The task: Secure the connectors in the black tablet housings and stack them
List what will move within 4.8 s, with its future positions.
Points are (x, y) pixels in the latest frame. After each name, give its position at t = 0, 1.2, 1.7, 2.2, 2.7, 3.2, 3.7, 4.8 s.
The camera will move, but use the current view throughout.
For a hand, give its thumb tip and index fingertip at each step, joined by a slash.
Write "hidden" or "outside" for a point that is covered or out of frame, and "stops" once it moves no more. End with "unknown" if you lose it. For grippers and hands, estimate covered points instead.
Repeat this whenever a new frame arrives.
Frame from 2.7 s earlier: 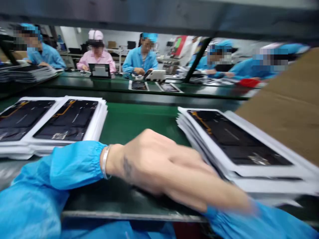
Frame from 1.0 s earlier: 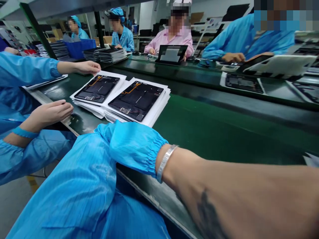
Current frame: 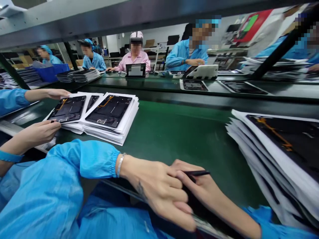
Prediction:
black tablet housing on white sheet: (294, 146) (294, 146) (294, 146) (294, 146) (294, 146) outside outside outside
left hand: (189, 211)/(170, 211) (168, 220)/(201, 231) (176, 227)/outside (174, 211)/outside (184, 214)/(205, 215) (183, 215)/(206, 219) (184, 218)/(208, 224) (193, 228)/(212, 226)
right hand: (175, 170)/(169, 177) (178, 160)/(185, 174) (179, 143)/(182, 142) (180, 146)/(185, 141) (183, 151)/(188, 145) outside outside outside

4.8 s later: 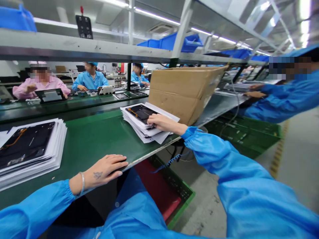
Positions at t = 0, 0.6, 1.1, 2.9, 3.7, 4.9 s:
black tweezers: hidden hidden (127, 140) (101, 139) (97, 139) (102, 126)
black tablet housing on white sheet: (143, 114) (146, 120) (97, 149) (91, 149) (96, 153) (96, 153)
left hand: (121, 171)/(128, 163) (138, 118)/(138, 119) (87, 147)/(90, 148) (84, 147)/(80, 153) (86, 150)/(84, 156) (86, 147)/(99, 142)
right hand: (154, 123)/(151, 126) (145, 132)/(141, 136) (122, 139)/(114, 144) (96, 145)/(94, 145) (86, 144)/(89, 148) (97, 123)/(93, 132)

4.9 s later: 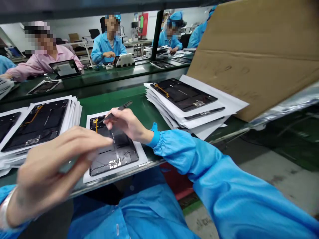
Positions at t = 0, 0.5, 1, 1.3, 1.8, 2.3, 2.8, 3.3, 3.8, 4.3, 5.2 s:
black tweezers: (118, 112) (114, 113) (117, 109) (115, 113) (115, 114) (107, 129) (100, 167) (102, 171) (100, 176) (103, 171) (107, 170)
right hand: (110, 108)/(106, 120) (108, 113)/(106, 121) (107, 111)/(107, 114) (107, 108)/(104, 118) (106, 112)/(104, 121) (98, 132)/(96, 134) (95, 165)/(96, 170) (98, 165)/(98, 171) (96, 166)/(96, 172) (96, 165)/(97, 173) (100, 163)/(99, 166)

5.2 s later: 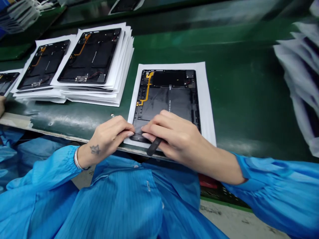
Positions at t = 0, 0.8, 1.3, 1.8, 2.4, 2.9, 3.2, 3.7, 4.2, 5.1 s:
black tweezers: (154, 145) (144, 154) (142, 153) (143, 152) (146, 147) (186, 111) hidden hidden hidden hidden
left hand: (131, 131)/(133, 132) (127, 134)/(132, 131) (119, 138)/(131, 130) (119, 137)/(132, 130) (122, 139)/(133, 133) (127, 138)/(135, 125) (131, 138)/(137, 122) (133, 142)/(140, 121) stops
right hand: (148, 134)/(144, 135) (146, 137)/(135, 138) (146, 138)/(134, 136) (141, 141)/(133, 138) (142, 139)/(135, 135) (165, 105)/(150, 100) (153, 124)/(141, 103) (152, 139)/(135, 133) (150, 139)/(136, 135) (148, 134)/(138, 132)

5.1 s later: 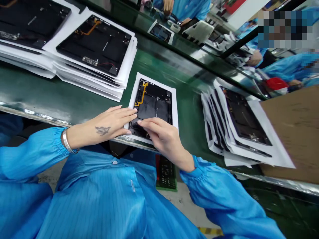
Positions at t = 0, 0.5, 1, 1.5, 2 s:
black tweezers: hidden hidden (180, 141) (153, 157) (155, 156)
left hand: (129, 132)/(137, 117) (128, 131)/(137, 116) (126, 129)/(134, 123) (123, 130)/(134, 125) (124, 130)/(134, 126)
right hand: (145, 127)/(136, 125) (142, 130)/(133, 126) (166, 130)/(160, 118) (143, 145)/(139, 135) (147, 142)/(144, 133)

